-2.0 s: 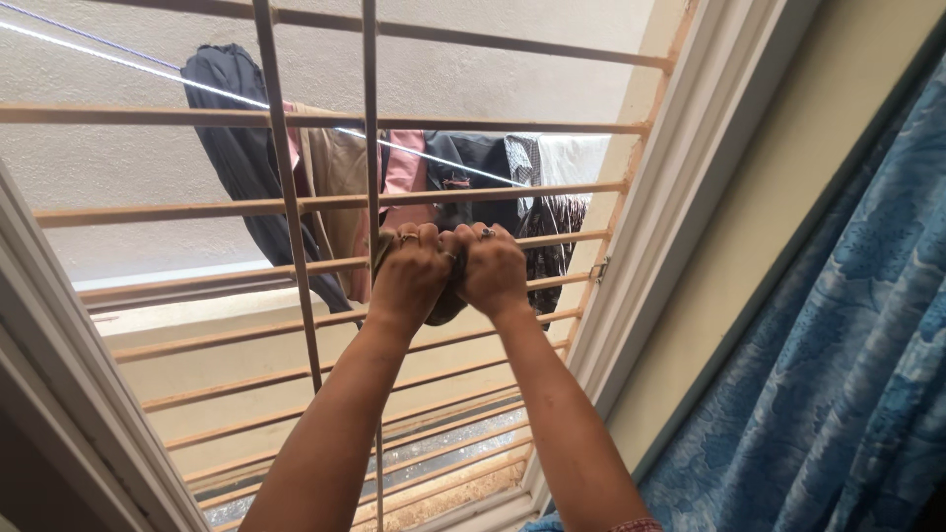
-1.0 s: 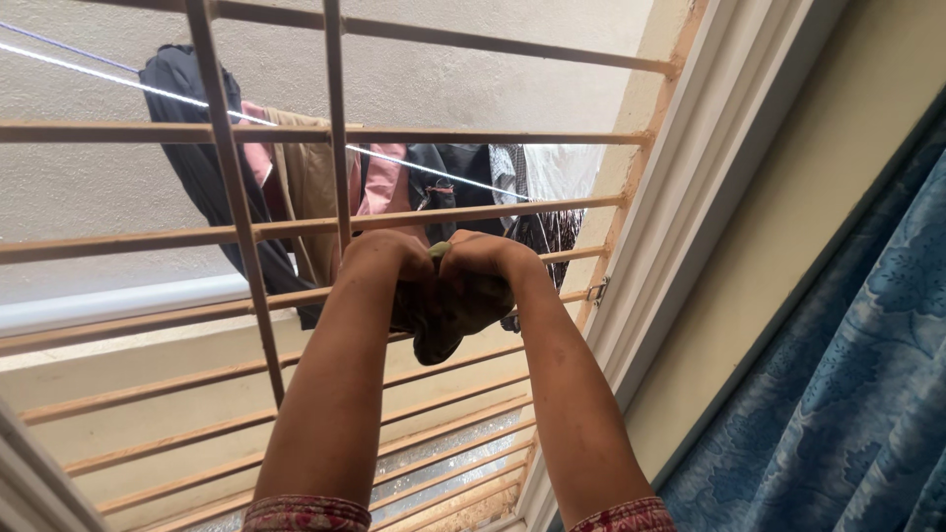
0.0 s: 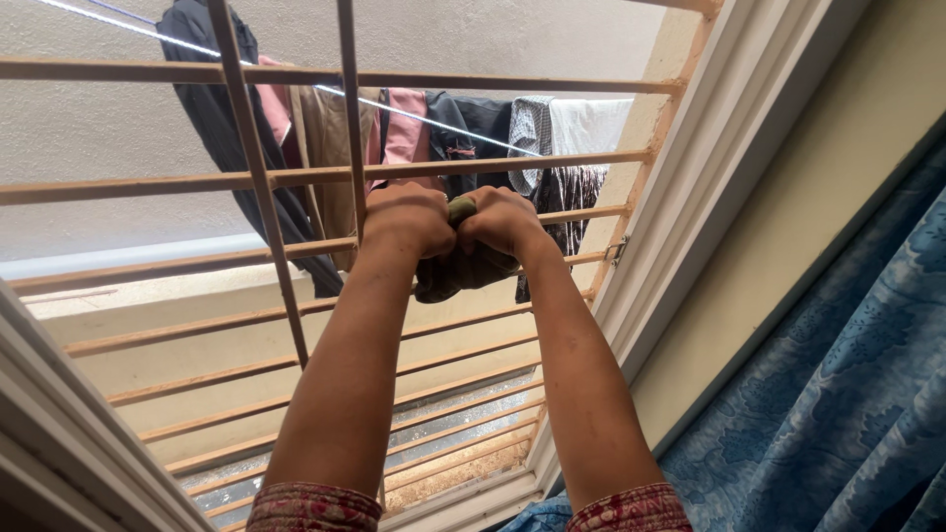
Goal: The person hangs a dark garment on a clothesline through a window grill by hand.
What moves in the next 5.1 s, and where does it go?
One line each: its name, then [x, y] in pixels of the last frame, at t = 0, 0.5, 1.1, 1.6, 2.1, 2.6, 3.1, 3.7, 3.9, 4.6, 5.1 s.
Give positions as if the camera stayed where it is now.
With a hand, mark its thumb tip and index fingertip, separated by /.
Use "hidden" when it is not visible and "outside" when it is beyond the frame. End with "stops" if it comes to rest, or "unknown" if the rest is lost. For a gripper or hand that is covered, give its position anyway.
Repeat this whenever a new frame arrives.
dark navy and olive cloth: [458, 254] [460, 233] [456, 233] [436, 194] [458, 224] [465, 246] [463, 263] [462, 260] [461, 257] [485, 249] [543, 239]
left hand: [441, 245]/[436, 226] [444, 223]/[432, 209] [425, 203]/[424, 209] [429, 215]/[439, 203] [437, 210]/[432, 206] [447, 235]/[439, 221] [445, 251]/[441, 242] [440, 258]/[434, 241] [444, 253]/[434, 238] [460, 249]/[453, 228] [546, 223]/[540, 216]
right hand: [466, 246]/[455, 221] [460, 239]/[460, 222] [439, 218]/[456, 213] [446, 216]/[459, 199] [445, 223]/[465, 219] [472, 249]/[454, 222] [471, 254]/[463, 255] [463, 253]/[450, 234] [464, 256]/[457, 230] [494, 268]/[495, 235] [580, 218]/[579, 222]

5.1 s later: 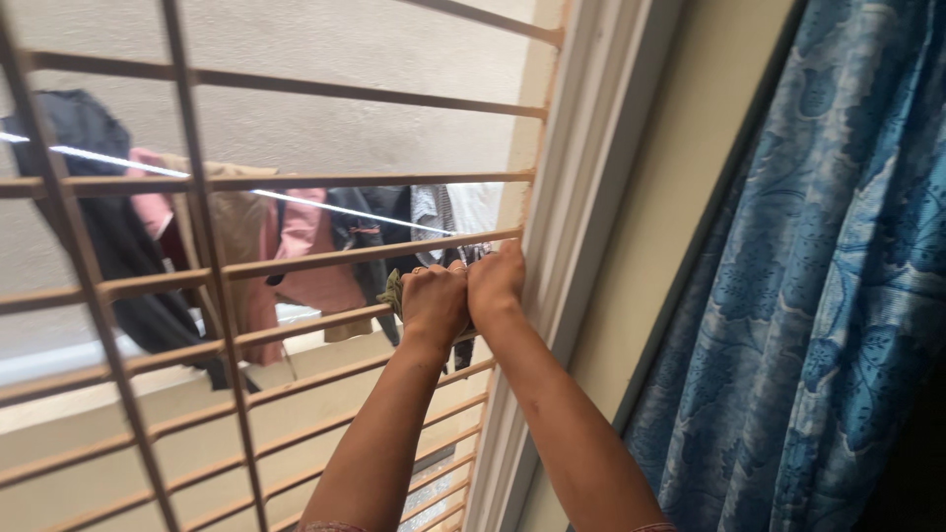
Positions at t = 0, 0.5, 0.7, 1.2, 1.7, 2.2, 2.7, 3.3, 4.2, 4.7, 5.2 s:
dark navy and olive cloth: [455, 300] [459, 308] [462, 306] [464, 303] [443, 309] [413, 312] [381, 316] [358, 333] [262, 199] outside [156, 29]
left hand: [455, 286]/[450, 281] [460, 306]/[456, 295] [453, 296]/[456, 291] [443, 294]/[447, 287] [420, 300]/[430, 289] [390, 305]/[402, 294] [353, 306]/[365, 294] [332, 319]/[337, 308] [226, 181]/[208, 147] unknown
right hand: [485, 280]/[486, 283] [486, 277]/[487, 273] [484, 262]/[487, 259] [488, 286]/[486, 276] [469, 293]/[469, 282] [443, 299]/[445, 290] [409, 306]/[413, 298] [387, 327]/[392, 310] [295, 227]/[307, 188] outside [179, 97]/outside

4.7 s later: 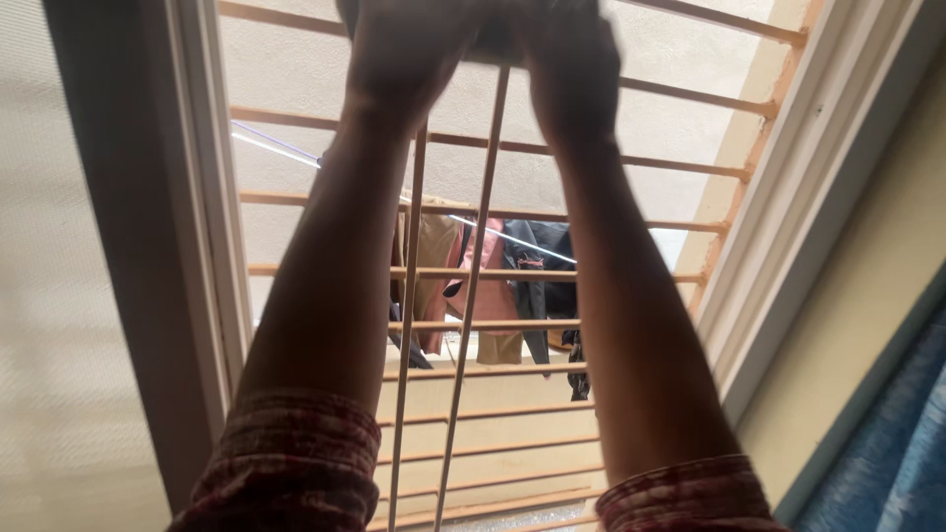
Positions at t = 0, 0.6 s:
dark navy and olive cloth: [492, 27] [473, 69]
right hand: [535, 24]/[526, 5] [472, 117]/[506, 48]

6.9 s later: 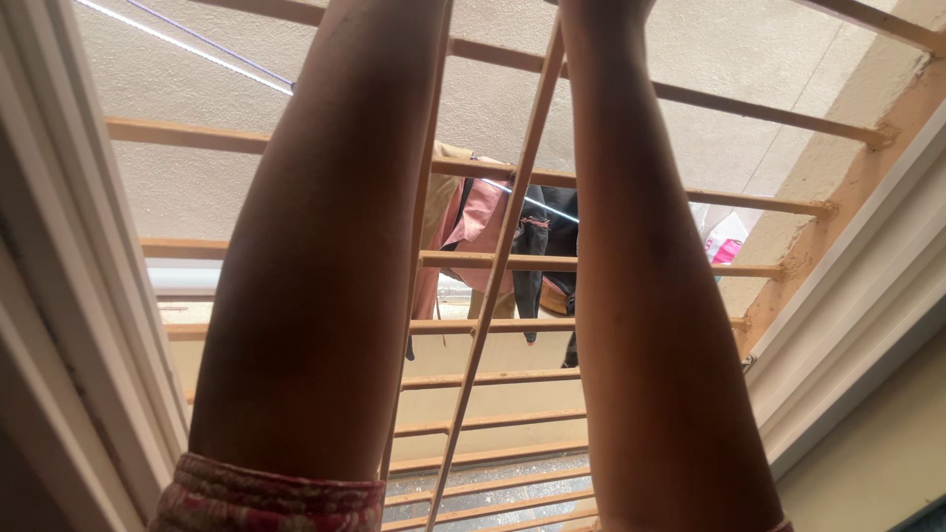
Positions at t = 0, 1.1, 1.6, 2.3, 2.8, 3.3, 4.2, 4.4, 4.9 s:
dark navy and olive cloth: hidden outside outside outside [529, 3] outside outside outside outside

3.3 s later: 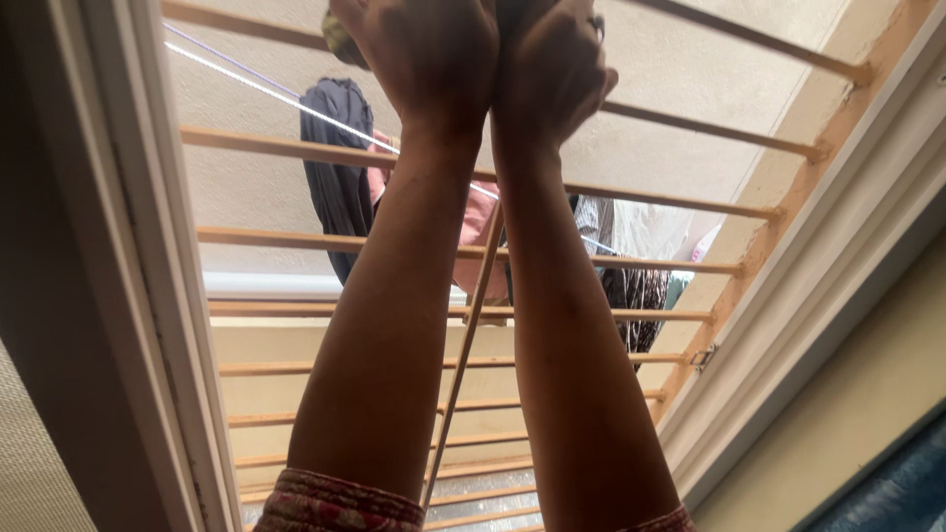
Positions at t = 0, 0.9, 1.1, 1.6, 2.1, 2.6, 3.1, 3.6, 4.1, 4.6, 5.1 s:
dark navy and olive cloth: [506, 18] [502, 6] outside outside [462, 15] [472, 30] [471, 27] [477, 60] [482, 58] [489, 43] [457, 37]
left hand: outside/[451, 12] outside/[444, 7] outside [466, 8]/outside [473, 28]/[462, 0] [483, 22]/[457, 17] [488, 20]/[448, 41] [477, 25]/[472, 23] [480, 23]/[476, 34] [508, 7]/[450, 13] [465, 40]/[427, 10]
right hand: outside/[556, 21] outside [515, 3]/outside outside [505, 22]/[530, 29] [514, 19]/[539, 54] [498, 35]/[518, 50] [508, 52]/[512, 39] [507, 52]/[533, 44] [509, 24]/[542, 56] [501, 53]/[539, 42]

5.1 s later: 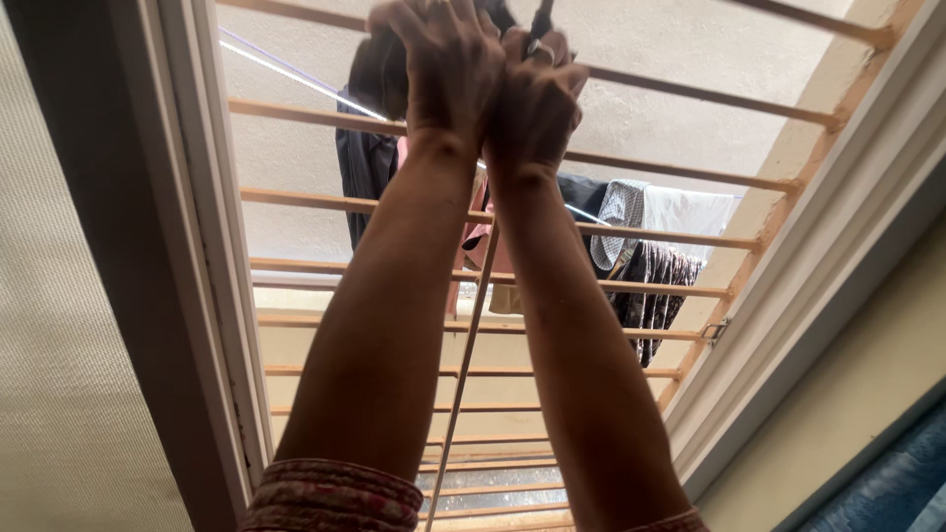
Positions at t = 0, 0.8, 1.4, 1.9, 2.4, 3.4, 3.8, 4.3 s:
dark navy and olive cloth: [466, 52] [473, 100] [455, 109] [451, 101] [467, 109] stops
left hand: [473, 54]/[440, 30] [461, 97]/[443, 78] [451, 100]/[407, 82] [448, 88]/[380, 55] [446, 98]/[424, 79] [443, 102]/[426, 64] [457, 101]/[426, 105] [463, 103]/[416, 103]
right hand: [505, 64]/[537, 54] [482, 97]/[520, 102] [485, 97]/[532, 88] [490, 84]/[532, 102] [499, 116]/[505, 95] [496, 100]/[534, 82] [507, 96]/[534, 89] [475, 110]/[537, 100]

